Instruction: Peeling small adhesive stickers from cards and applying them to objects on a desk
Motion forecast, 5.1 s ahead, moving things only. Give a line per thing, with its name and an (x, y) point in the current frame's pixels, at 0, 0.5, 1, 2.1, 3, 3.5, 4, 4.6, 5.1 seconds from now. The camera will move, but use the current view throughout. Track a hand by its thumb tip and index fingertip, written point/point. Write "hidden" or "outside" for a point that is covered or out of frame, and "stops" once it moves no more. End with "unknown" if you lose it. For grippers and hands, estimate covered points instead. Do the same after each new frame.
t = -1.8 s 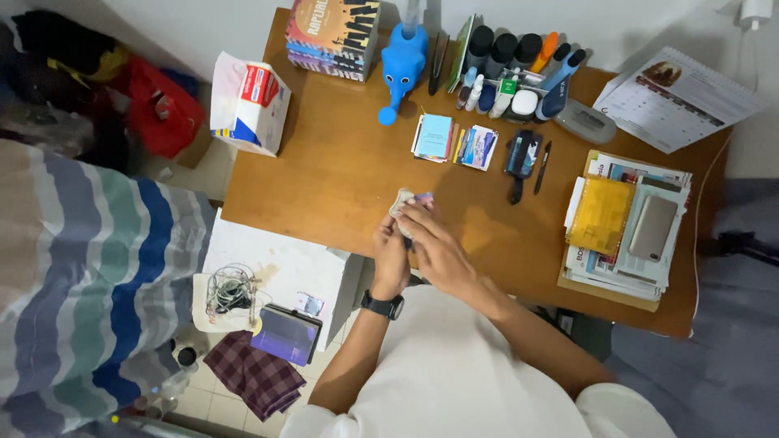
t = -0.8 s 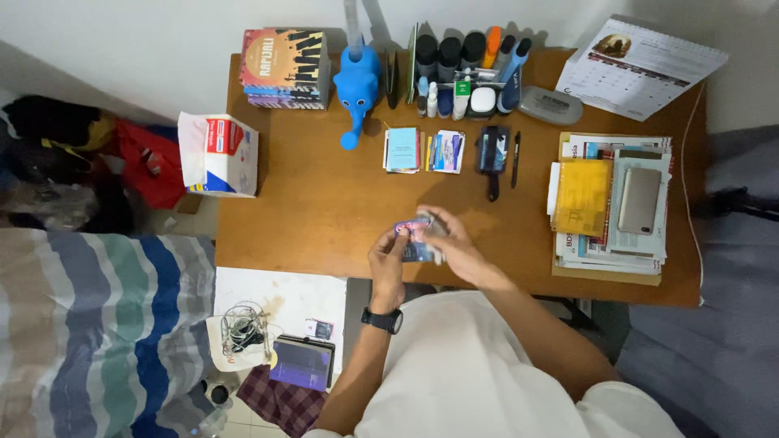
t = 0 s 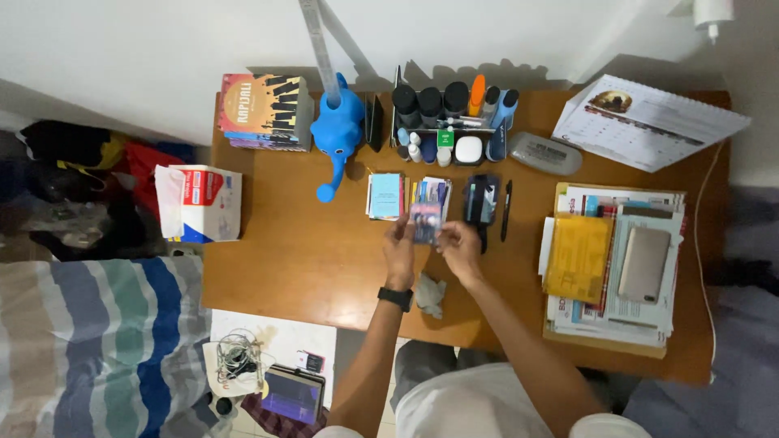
crumpled grey-white wiping cloth: (430, 294) (430, 294) (430, 294) (430, 294) (424, 291) (401, 330) (421, 301) (356, 338) (390, 318)
blue and pink picture card: (424, 224) (432, 193) (431, 200) stops
white and black card: (310, 361) (310, 361) hidden (303, 360) (322, 379) (396, 317) (403, 328) (339, 334) (333, 334)
left hand: (416, 221)/(413, 214) (433, 204)/(431, 193) (347, 337)/(344, 328) (297, 371)/(303, 364) (319, 379)/(321, 366) (384, 319)/(394, 307) (389, 314)/(392, 298) (340, 332)/(345, 325) (316, 329)/(322, 320)
right hand: (440, 236)/(441, 227) (442, 207)/(450, 205) (369, 336)/(365, 332) (321, 357)/(325, 354) (387, 327)/(383, 310) (401, 351)/(385, 344) (396, 318)/(397, 315) (355, 362)/(330, 351) (354, 341)/(362, 338)

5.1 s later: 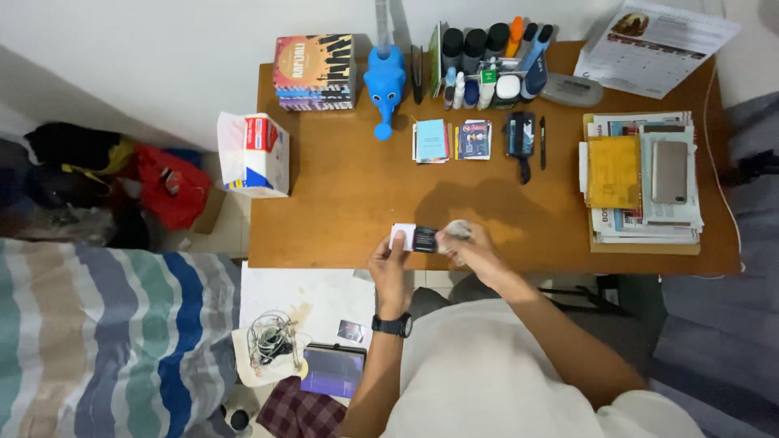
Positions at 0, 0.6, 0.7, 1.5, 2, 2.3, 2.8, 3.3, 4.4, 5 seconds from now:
crumpled grey-white wiping cloth: (456, 232) (454, 225) (452, 231) (452, 231) (452, 231) (452, 231) (452, 231) (452, 231) (458, 237) (463, 208)
white and black card: (414, 238) (424, 207) (440, 197) (472, 135) stops
black card with orange stripe: (352, 331) (352, 331) (352, 331) (352, 331) (352, 331) (352, 331) (352, 331) (349, 331) (411, 296) (455, 246)
left hand: (402, 229)/(403, 226) (415, 198)/(413, 198) (435, 184)/(433, 183) (480, 139)/(472, 138) (420, 203)/(416, 194) (372, 330)/(367, 326) (339, 338)/(343, 338) (339, 341)/(342, 338) (404, 298)/(402, 288) (443, 241)/(446, 240)
right hand: (437, 239)/(441, 239) (463, 222)/(456, 197) (465, 196)/(463, 185) (483, 143)/(483, 147) (449, 201)/(447, 197) (401, 310)/(397, 310) (360, 331)/(360, 324) (352, 337)/(354, 330) (462, 242)/(447, 241) (466, 204)/(463, 189)

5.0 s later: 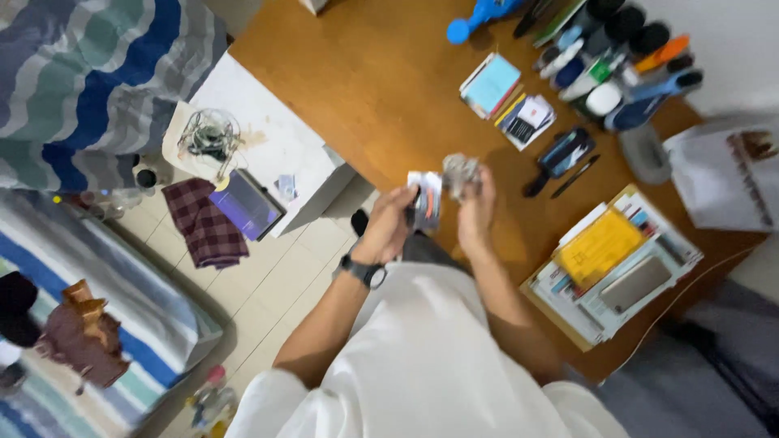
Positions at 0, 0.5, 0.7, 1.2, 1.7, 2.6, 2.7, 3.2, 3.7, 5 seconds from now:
crumpled grey-white wiping cloth: (460, 174) (455, 196) (391, 182) (420, 205) (436, 182) (436, 182) (436, 182) (436, 182) (436, 182) (429, 172)
black card with orange stripe: (424, 200) (407, 178) (396, 200) (401, 179) (438, 176) (526, 114) stops
holographic card with text: (286, 186) (286, 186) (286, 186) (286, 186) (286, 186) (286, 186) (286, 186) (286, 186) (283, 181) (319, 193)
left hand: (416, 188)/(420, 189) (396, 166)/(400, 170) (396, 180)/(396, 182) (395, 171)/(401, 161) (443, 165)/(442, 163) (527, 122)/(527, 116) (515, 121)/(517, 114) (309, 200)/(305, 195) (287, 184)/(286, 184) (311, 195)/(315, 188)
right hand: (465, 175)/(475, 159) (428, 192)/(434, 191) (384, 207)/(376, 182) (396, 196)/(404, 196) (469, 189)/(470, 184) (527, 136)/(530, 135) (518, 145)/(524, 136) (336, 211)/(332, 204) (307, 191)/(308, 185) (410, 192)/(410, 164)

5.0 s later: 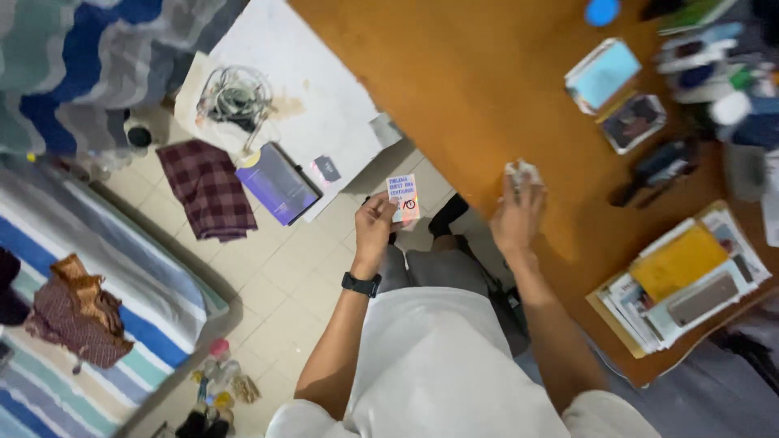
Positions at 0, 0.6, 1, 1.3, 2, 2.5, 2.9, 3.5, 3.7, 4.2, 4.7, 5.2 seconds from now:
crumpled grey-white wiping cloth: (521, 178) (536, 199) (555, 231) (591, 205) (607, 210) (559, 206) stops
holographic card with text: (403, 198) (517, 222) (544, 213) (562, 228) (575, 232) (598, 172) (636, 122) (629, 125) stops
dark grey card with white lettering: (325, 169) (325, 169) (325, 169) (325, 169) (325, 169) (325, 169) (325, 169) (325, 169) (325, 169) (325, 169) (326, 169) (357, 187)
left hand: (396, 202)/(398, 193) (516, 225)/(516, 217) (547, 216)/(545, 210) (563, 229)/(567, 225) (588, 226)/(592, 220) (618, 167)/(613, 166) (662, 135)/(645, 131) (472, 168)/(472, 158) (375, 198)/(375, 191) (325, 174)/(322, 176) (318, 172)/(317, 172) (354, 185)/(356, 181)
right hand: (502, 202)/(509, 171) (561, 212)/(556, 194) (567, 231)/(571, 228) (598, 238)/(603, 221) (633, 238)/(641, 215) (596, 183)/(597, 178) (616, 142)/(620, 140) (508, 198)/(503, 193) (419, 221)/(414, 217) (345, 183)/(345, 174) (332, 179)/(339, 180) (369, 191)/(373, 186)

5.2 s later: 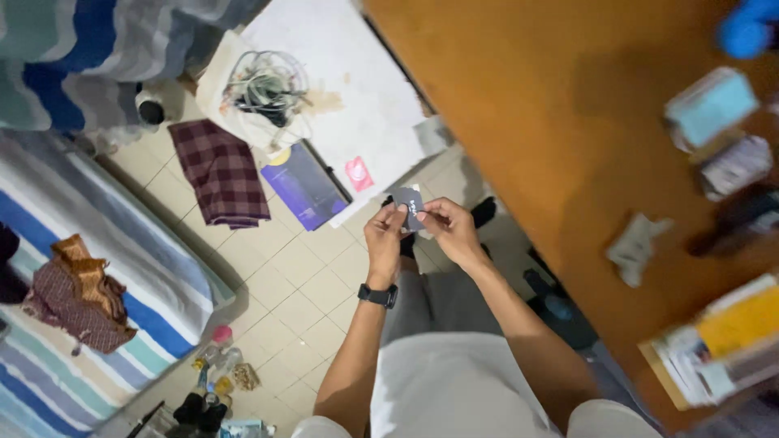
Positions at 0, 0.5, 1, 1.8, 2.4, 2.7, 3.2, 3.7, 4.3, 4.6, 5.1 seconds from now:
crumpled grey-white wiping cloth: (635, 247) (637, 236) (641, 303) (764, 329) (736, 317) (764, 320) (697, 348) (703, 302) (708, 339) (727, 304) (655, 249)
dark grey card with white lettering: (408, 208) (538, 248) (650, 267) (737, 346) (763, 320) outside (727, 309) (741, 318) (757, 329) (744, 286) (727, 232)
left hand: (405, 206)/(406, 201) (533, 251)/(534, 233) (623, 300)/(628, 284) (696, 332)/(689, 335) (773, 351)/(762, 307) (710, 308)/(732, 309) (742, 309)/(743, 297) (660, 268)/(673, 277) (750, 324)/(740, 300) (729, 317)/(741, 324) (736, 214)/(744, 207)
right hand: (421, 215)/(425, 209) (625, 259)/(644, 233) (696, 350)/(694, 338) outside (744, 382)/outside outside (763, 412)/(769, 406) (745, 391)/(760, 356) (763, 344)/(767, 340) outside (731, 250)/(721, 247)

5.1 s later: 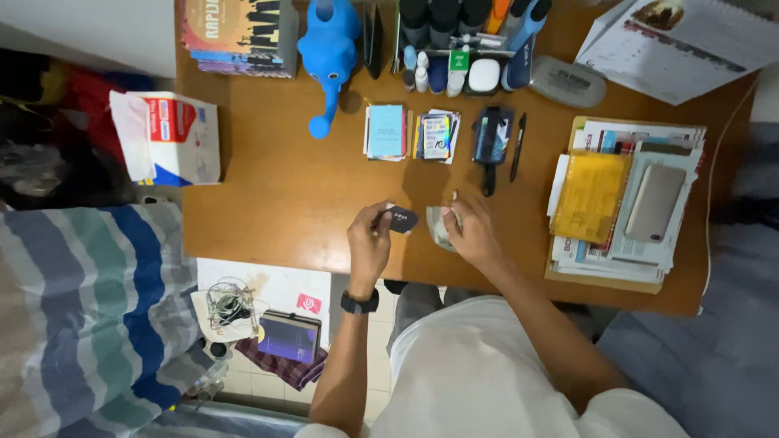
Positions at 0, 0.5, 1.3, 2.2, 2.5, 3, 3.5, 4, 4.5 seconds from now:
crumpled grey-white wiping cloth: (441, 226) (453, 229) (453, 229) (453, 229) (453, 229) (453, 229) (444, 224) (380, 259) (393, 267)
dark grey card with white lettering: (400, 219) (433, 135) stops
red card with white logo: (309, 303) (309, 303) (309, 303) (306, 307) (304, 310) (307, 332) (363, 297) (395, 287) (374, 287)
left hand: (387, 211)/(390, 202) (419, 148)/(418, 135) (324, 306)/(321, 298) (306, 316)/(310, 312) (296, 318)/(304, 313) (287, 328)/(294, 309) (335, 284)/(359, 266) (370, 255)/(395, 240) (356, 272)/(342, 244)
right hand: (443, 209)/(447, 205) (444, 152)/(446, 147) (339, 309)/(335, 305) (322, 307)/(322, 298) (320, 307)/(323, 302) (322, 330)/(325, 321) (443, 270)/(431, 242) (396, 290)/(379, 285) (374, 288)/(376, 264)

